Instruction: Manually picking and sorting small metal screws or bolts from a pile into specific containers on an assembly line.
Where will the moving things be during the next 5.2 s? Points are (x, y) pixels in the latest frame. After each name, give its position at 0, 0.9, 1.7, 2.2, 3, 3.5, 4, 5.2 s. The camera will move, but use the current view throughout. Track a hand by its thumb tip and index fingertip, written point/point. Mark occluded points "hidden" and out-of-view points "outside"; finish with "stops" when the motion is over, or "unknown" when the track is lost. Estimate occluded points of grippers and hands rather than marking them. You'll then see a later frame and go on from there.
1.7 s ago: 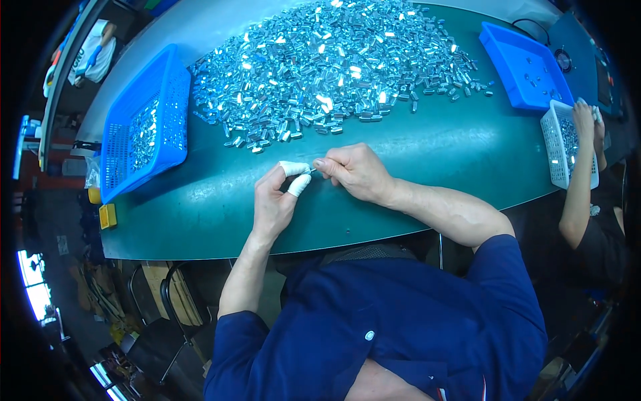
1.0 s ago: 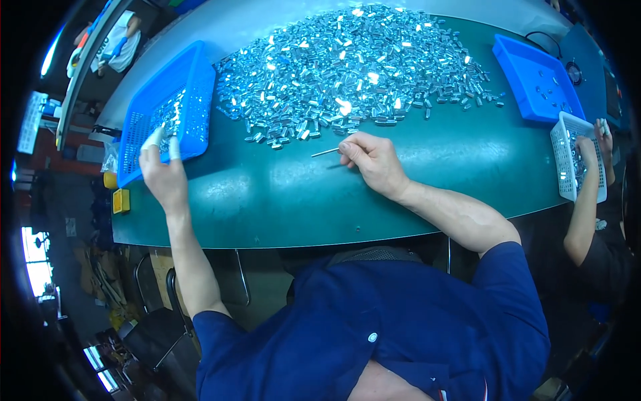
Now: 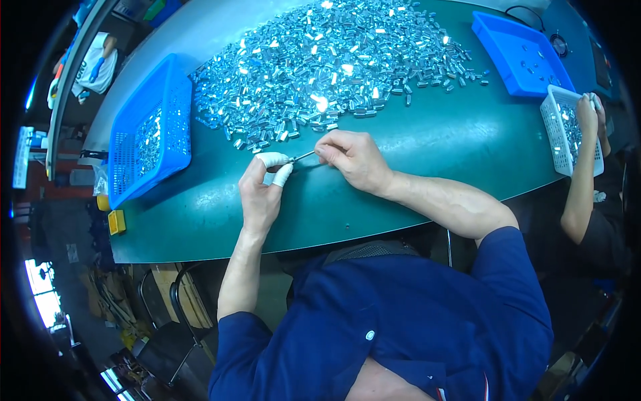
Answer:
thin metal rod: (306, 154) (312, 164) (302, 154) (296, 169) (320, 156) (323, 157) (305, 151) (303, 160)
small silver metal sleeve: (290, 160) (306, 167) hidden hidden hidden hidden hidden hidden
small silver metal sleeve: hidden hidden (239, 149) (276, 167) (307, 161) (315, 161) hidden hidden
left hand: (290, 167)/(284, 160) (303, 171)/(300, 165) (237, 156)/(234, 141) (270, 170)/(269, 157) (307, 163)/(305, 155) (316, 164)/(316, 158) (185, 155)/(182, 152) (291, 175)/(286, 168)
right hand: (319, 150)/(318, 153) (312, 157)/(323, 173) (317, 146)/(321, 159) (312, 164)/(313, 165) (331, 149)/(332, 153) (324, 151)/(332, 165) (323, 144)/(322, 150) (315, 154)/(316, 158)

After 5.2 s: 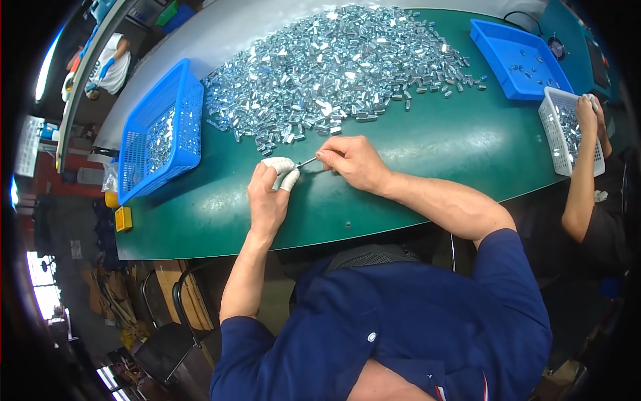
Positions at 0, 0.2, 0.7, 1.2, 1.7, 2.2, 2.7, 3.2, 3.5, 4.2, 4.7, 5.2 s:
small silver metal sleeve: (296, 166) (310, 163) (305, 168) (309, 163) hidden hidden hidden hidden hidden hidden hidden hidden
small silver metal sleeve: hidden hidden hidden hidden hidden (268, 170) (294, 171) (311, 171) (307, 164) (294, 168) hidden hidden
left hand: (297, 175)/(292, 168) (305, 172)/(301, 164) (304, 174)/(301, 168) (304, 171)/(301, 164) (204, 146)/(197, 136) (272, 176)/(265, 167) (293, 179)/(290, 169) (312, 176)/(310, 168) (310, 172)/(305, 160) (291, 173)/(287, 163) (227, 150)/(221, 138) (263, 167)/(257, 158)
right hand: (320, 155)/(321, 160) (319, 158)/(324, 166) (314, 160)/(318, 162) (318, 150)/(328, 168) (322, 149)/(329, 155) (321, 151)/(326, 155) (317, 162)/(320, 160) (315, 166)/(330, 170) (312, 155)/(323, 165) (319, 149)/(331, 165) (323, 138)/(333, 155) (323, 142)/(332, 157)

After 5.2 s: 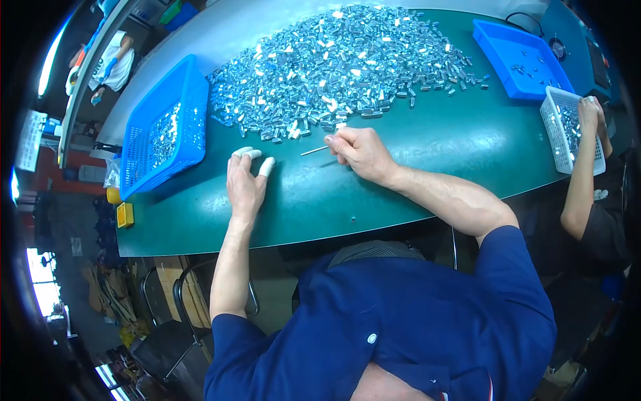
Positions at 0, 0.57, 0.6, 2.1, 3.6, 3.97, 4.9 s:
small silver metal sleeve: hidden hidden hidden hidden (283, 154) (291, 159) (313, 161)
left hand: (266, 163)/(261, 155) (288, 171)/(286, 163) (291, 171)/(288, 162) (186, 138)/(179, 126) (282, 161)/(276, 155) (289, 161)/(289, 153) (314, 166)/(311, 156)
right hand: (327, 138)/(336, 154) (323, 148)/(327, 154) (323, 148)/(327, 153) (327, 138)/(334, 150) (327, 144)/(334, 154) (323, 151)/(331, 158) (320, 150)/(330, 166)

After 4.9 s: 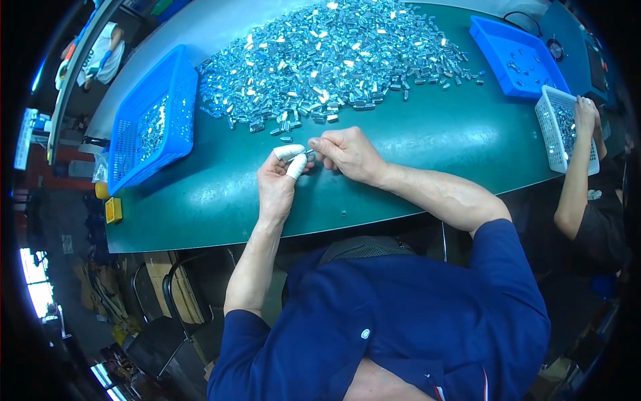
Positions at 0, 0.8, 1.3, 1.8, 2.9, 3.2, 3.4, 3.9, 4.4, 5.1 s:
thin metal rod: (309, 151) (303, 134) (307, 138) (307, 139) (309, 132) (309, 134) (306, 137) (306, 136) (308, 137) (308, 145)
small silver metal sleeve: hidden hidden (289, 140) (294, 145) (253, 144) hidden hidden hidden hidden hidden
small silver metal sleeve: hidden hidden hidden hidden hidden hidden (273, 133) (291, 142) (296, 142) (301, 148)
left hand: (304, 158)/(302, 148) (162, 135)/(155, 127) (282, 148)/(279, 139) (293, 154)/(289, 145) (247, 150)/(244, 145) (205, 130)/(199, 120) (271, 142)/(265, 132) (287, 151)/(285, 143) (296, 150)/(293, 138) (298, 155)/(297, 146)
right hand: (311, 142)/(321, 159) (320, 129)/(322, 137) (320, 132)/(322, 136) (319, 134)/(322, 135) (322, 124)/(324, 135) (322, 125)/(324, 135) (319, 128)/(322, 138) (321, 128)/(323, 137) (319, 130)/(321, 139) (313, 135)/(323, 153)

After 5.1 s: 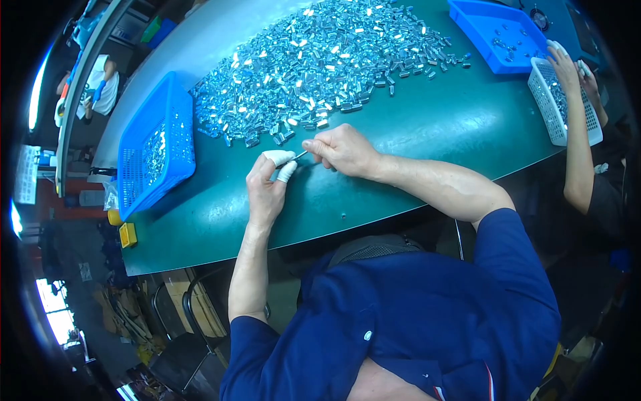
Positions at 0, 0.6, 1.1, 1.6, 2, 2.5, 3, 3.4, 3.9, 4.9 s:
thin metal rod: (301, 153) (302, 156) (301, 136) (294, 139) (289, 142) (290, 150) (295, 153) (298, 159) (302, 167) (298, 147)
small silver metal sleeve: hidden hidden hidden hidden (269, 150) (277, 156) (287, 158) (292, 163) (299, 169) hidden
left hand: (294, 164)/(291, 155) (298, 165)/(295, 156) (209, 162)/(205, 155) (273, 153)/(268, 139) (265, 159)/(264, 152) (277, 161)/(273, 153) (288, 163)/(285, 154) (296, 166)/(295, 158) (297, 174)/(294, 166) (208, 145)/(199, 137)
right hand: (304, 143)/(318, 159) (306, 151)/(314, 156) (312, 126)/(321, 147) (301, 132)/(307, 144) (298, 135)/(306, 146) (299, 144)/(305, 146) (298, 147)/(310, 152) (303, 156)/(308, 162) (308, 164)/(307, 164) (310, 135)/(318, 154)

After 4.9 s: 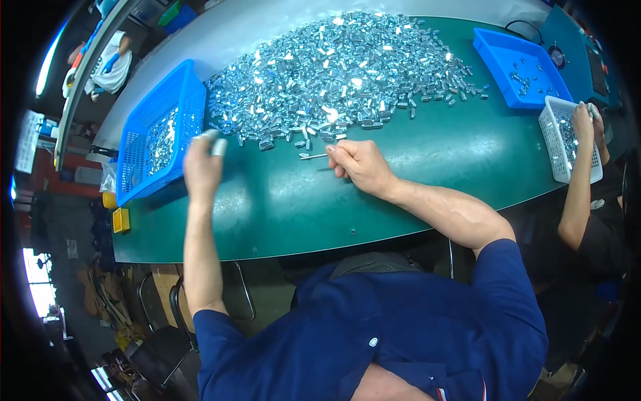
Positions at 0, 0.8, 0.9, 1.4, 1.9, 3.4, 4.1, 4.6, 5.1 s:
thin metal rod: (316, 156) (308, 163) (308, 166) hidden hidden (302, 165) (310, 154) (311, 155) (310, 160)
small silver metal sleeve: hidden hidden hidden hidden hidden hidden hidden (251, 155) (295, 165)
left hand: (220, 141)/(212, 131) (285, 176)/(284, 168) (290, 177)/(289, 168) (301, 175)/(298, 168) (303, 174)/(301, 165) (298, 173)/(295, 165) (237, 160)/(233, 152) (247, 161)/(244, 151) (293, 171)/(291, 163)
right hand: (330, 147)/(334, 167) (324, 161)/(326, 167) (322, 164)/(325, 168) (307, 168)/(311, 175) (304, 167)/(314, 169) (308, 169)/(312, 168) (327, 151)/(328, 154) (328, 151)/(331, 156) (326, 157)/(327, 157)

